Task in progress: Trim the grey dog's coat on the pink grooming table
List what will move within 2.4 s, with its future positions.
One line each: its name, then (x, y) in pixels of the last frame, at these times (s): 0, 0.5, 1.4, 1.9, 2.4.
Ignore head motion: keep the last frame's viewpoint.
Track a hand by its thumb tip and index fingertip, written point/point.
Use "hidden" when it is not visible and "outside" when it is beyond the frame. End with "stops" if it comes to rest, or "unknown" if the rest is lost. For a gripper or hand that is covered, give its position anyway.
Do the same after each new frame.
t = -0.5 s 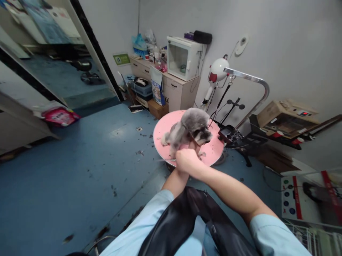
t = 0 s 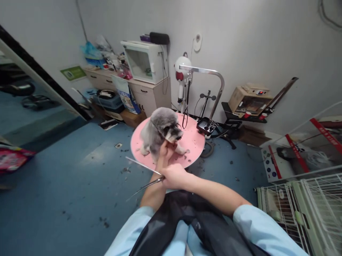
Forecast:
purple grooming comb: (143, 166) (193, 152) (197, 139) (195, 164) hidden
metal grooming scissors: (147, 187) (173, 172) (205, 153) (177, 140) hidden
right hand: (167, 176)/(164, 174) (196, 169)/(194, 170) (198, 154)/(194, 153) (188, 153)/(187, 156) unknown

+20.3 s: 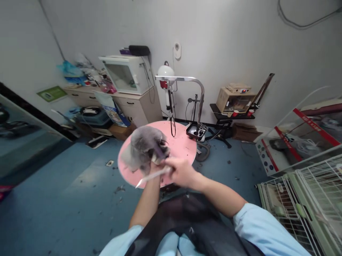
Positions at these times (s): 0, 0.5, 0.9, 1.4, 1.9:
purple grooming comb: (151, 176) (178, 142) (178, 149) (176, 147) (183, 161)
metal grooming scissors: (160, 154) (187, 146) (184, 148) (182, 146) (190, 162)
right hand: (166, 172)/(160, 170) (180, 155)/(178, 156) (180, 158)/(182, 158) (177, 154)/(176, 155) (184, 168)/(188, 171)

